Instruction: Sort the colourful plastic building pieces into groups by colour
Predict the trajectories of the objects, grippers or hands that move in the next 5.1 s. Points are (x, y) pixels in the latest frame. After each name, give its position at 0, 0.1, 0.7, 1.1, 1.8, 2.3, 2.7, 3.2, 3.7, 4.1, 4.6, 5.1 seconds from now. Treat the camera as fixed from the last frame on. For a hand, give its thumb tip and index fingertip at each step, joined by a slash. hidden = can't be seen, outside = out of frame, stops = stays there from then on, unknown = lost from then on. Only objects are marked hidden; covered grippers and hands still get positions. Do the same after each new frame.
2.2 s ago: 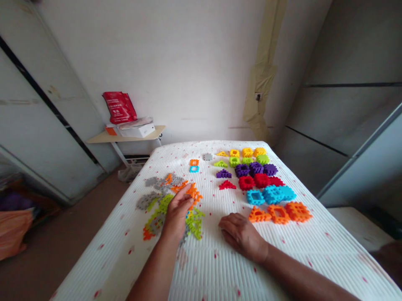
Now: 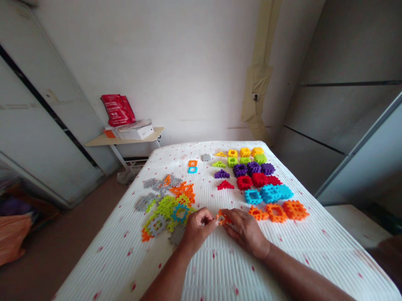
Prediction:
orange triangle piece: (221, 218) (221, 218) (221, 217) (252, 213) stops
orange triangle piece: hidden hidden hidden hidden hidden hidden hidden hidden hidden (183, 188) (228, 232) (227, 242)
right hand: (226, 224)/(222, 214) (226, 224)/(222, 214) (226, 221)/(223, 213) (255, 215)/(251, 210) (262, 216)/(258, 211) (260, 217)/(257, 210) (246, 230)/(241, 226) (243, 232)/(238, 228) (243, 233)/(238, 230) (243, 232)/(237, 229) (240, 237)/(234, 230) (237, 239)/(233, 235)

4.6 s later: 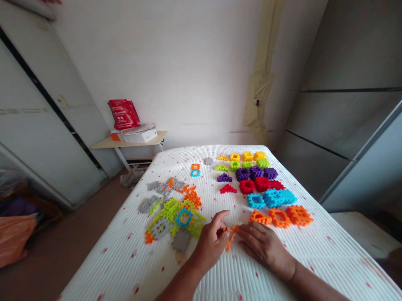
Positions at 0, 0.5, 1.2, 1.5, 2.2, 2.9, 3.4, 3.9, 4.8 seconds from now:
orange triangle piece: (232, 236) (230, 246) (235, 240) (236, 234) (253, 220) (259, 217) stops
left hand: (226, 233)/(230, 214) (228, 240)/(232, 217) (229, 240)/(235, 222) (229, 237)/(232, 220) (231, 233)/(229, 215) (232, 235)/(231, 216) (232, 235)/(231, 217) (230, 235)/(232, 221) (194, 206)/(189, 195)
right hand: (243, 241)/(237, 234) (240, 244)/(237, 239) (240, 244)/(237, 240) (244, 240)/(240, 234) (260, 228)/(257, 220) (264, 221)/(261, 214) (264, 221)/(261, 214) (261, 236)/(256, 229) (240, 255)/(245, 259)

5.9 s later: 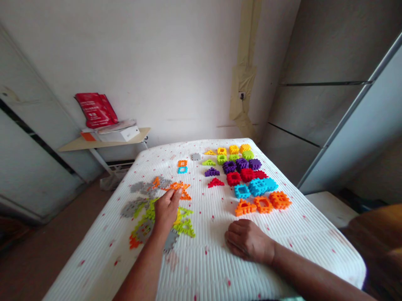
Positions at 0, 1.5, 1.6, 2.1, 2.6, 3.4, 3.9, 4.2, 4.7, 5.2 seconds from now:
orange triangle piece: (177, 190) (197, 204) (196, 203) (198, 207) (210, 213) (227, 219) (248, 205) stops
left hand: (180, 191)/(177, 203) (196, 204)/(194, 205) (197, 204)/(193, 206) (196, 204)/(195, 196) (204, 211)/(201, 213) (223, 228)/(218, 230) (221, 225)/(219, 223) (220, 224)/(219, 224) (230, 235)/(226, 209) (243, 245)/(236, 210)
right hand: (228, 242)/(233, 245) (228, 240)/(233, 245) (228, 240)/(233, 245) (229, 240)/(233, 245) (234, 233)/(227, 226) (235, 224)/(232, 216) (253, 209)/(250, 201) stops

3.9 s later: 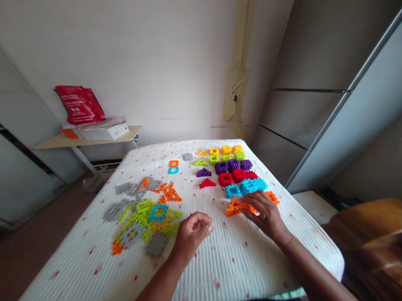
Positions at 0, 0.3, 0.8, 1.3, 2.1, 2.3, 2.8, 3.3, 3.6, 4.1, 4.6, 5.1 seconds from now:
lime green triangle piece: (173, 230) (173, 230) (173, 230) (173, 230) (173, 230) (173, 230) (173, 230) (175, 223) (169, 214) (165, 203) (156, 194) (196, 160)
left hand: (211, 227)/(209, 225) (210, 226)/(209, 225) (220, 236)/(217, 210) (233, 245)/(227, 210) (233, 248)/(229, 211) (230, 244)/(226, 209) (174, 239)/(183, 229) (176, 230)/(182, 214) (170, 214)/(167, 205) (173, 205)/(167, 202) (168, 200)/(165, 199) (132, 201)/(133, 199)
right hand: (243, 209)/(240, 202) (242, 208)/(239, 203) (241, 208)/(238, 203) (241, 209)/(239, 203) (240, 211)/(238, 203) (241, 211)/(239, 201) (244, 214)/(241, 203) (244, 215)/(241, 205) (242, 216)/(239, 208) (196, 211)/(193, 204) (178, 199)/(174, 189) (201, 159)/(203, 155)

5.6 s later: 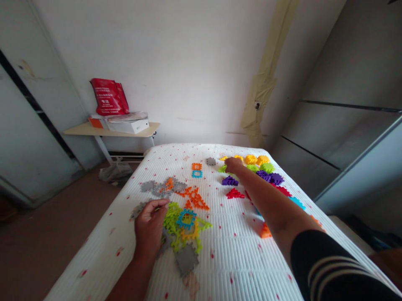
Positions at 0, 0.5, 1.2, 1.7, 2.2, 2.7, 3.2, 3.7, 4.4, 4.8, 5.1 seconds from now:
blue square frame piece: (197, 174) (197, 174) (196, 175) (191, 208) (206, 224) (205, 222) (202, 219) (198, 220) (202, 226) (202, 228) (211, 222)
left hand: (167, 205)/(166, 202) (169, 205)/(167, 203) (168, 206)/(168, 204) (177, 208)/(176, 200) (197, 223)/(200, 220) (198, 223)/(198, 221) (194, 217)/(195, 212) (195, 219)/(190, 205) (201, 226)/(194, 206) (203, 226)/(195, 206) (196, 220)/(190, 204)

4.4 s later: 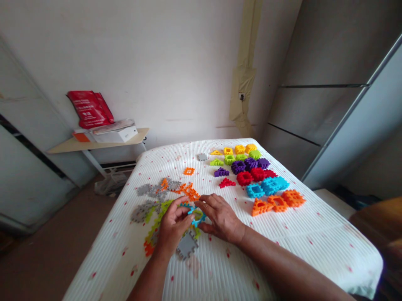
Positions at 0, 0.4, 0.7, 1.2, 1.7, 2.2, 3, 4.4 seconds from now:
blue square frame piece: (197, 215) (197, 217) (205, 210) (253, 186) (255, 188) (254, 189) (251, 188) (256, 190)
blue square frame piece: (185, 208) (185, 208) (185, 208) (185, 208) (185, 208) (185, 208) (184, 212) (194, 210)
left hand: (195, 214)/(188, 199) (196, 214)/(189, 199) (189, 210)/(184, 198) (188, 209)/(184, 199) (188, 210)/(183, 200) (188, 209)/(183, 200) (181, 212)/(184, 209) (191, 211)/(190, 203)
right hand: (199, 226)/(194, 204) (199, 228)/(193, 208) (205, 221)/(200, 201) (255, 191)/(247, 182) (258, 193)/(251, 186) (260, 194)/(251, 184) (249, 192)/(244, 186) (216, 218)/(217, 222)

